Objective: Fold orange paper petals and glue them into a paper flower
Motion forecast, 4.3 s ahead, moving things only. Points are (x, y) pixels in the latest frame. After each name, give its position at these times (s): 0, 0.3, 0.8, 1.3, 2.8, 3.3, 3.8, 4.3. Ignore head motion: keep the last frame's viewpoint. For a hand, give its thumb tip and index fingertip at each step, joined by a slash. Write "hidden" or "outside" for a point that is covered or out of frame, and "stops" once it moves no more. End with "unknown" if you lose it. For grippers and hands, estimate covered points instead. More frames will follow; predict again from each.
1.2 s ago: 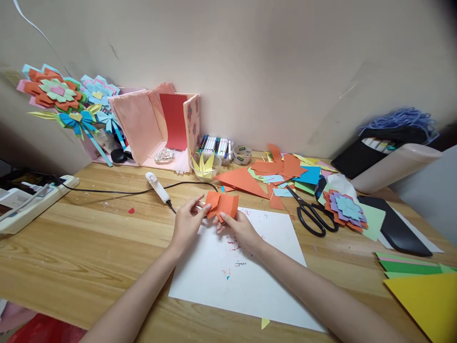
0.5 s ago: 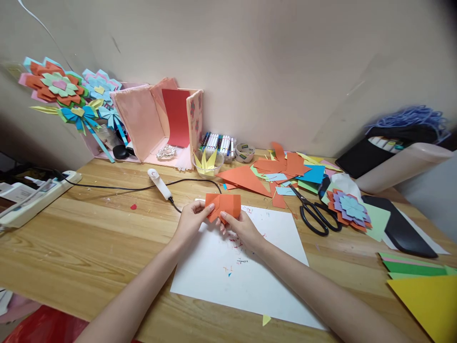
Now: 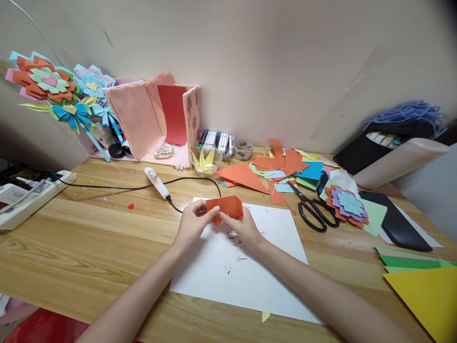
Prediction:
folded orange paper piece: (225, 208) (225, 209) (223, 206) (224, 207) (220, 216) (218, 214) (217, 219) (215, 215)
left hand: (220, 208)/(218, 209) (216, 203)/(216, 207) (221, 212)/(218, 212) (217, 206)/(216, 215) (221, 214)/(217, 219) (222, 213)/(219, 216) (219, 218)/(215, 221) (219, 216)/(216, 216)
right hand: (220, 213)/(221, 213) (220, 215)/(219, 211) (220, 213)/(220, 213) (221, 214)/(220, 212) (225, 204)/(229, 212) (222, 207)/(226, 212) (221, 210)/(223, 211) (220, 211)/(223, 214)

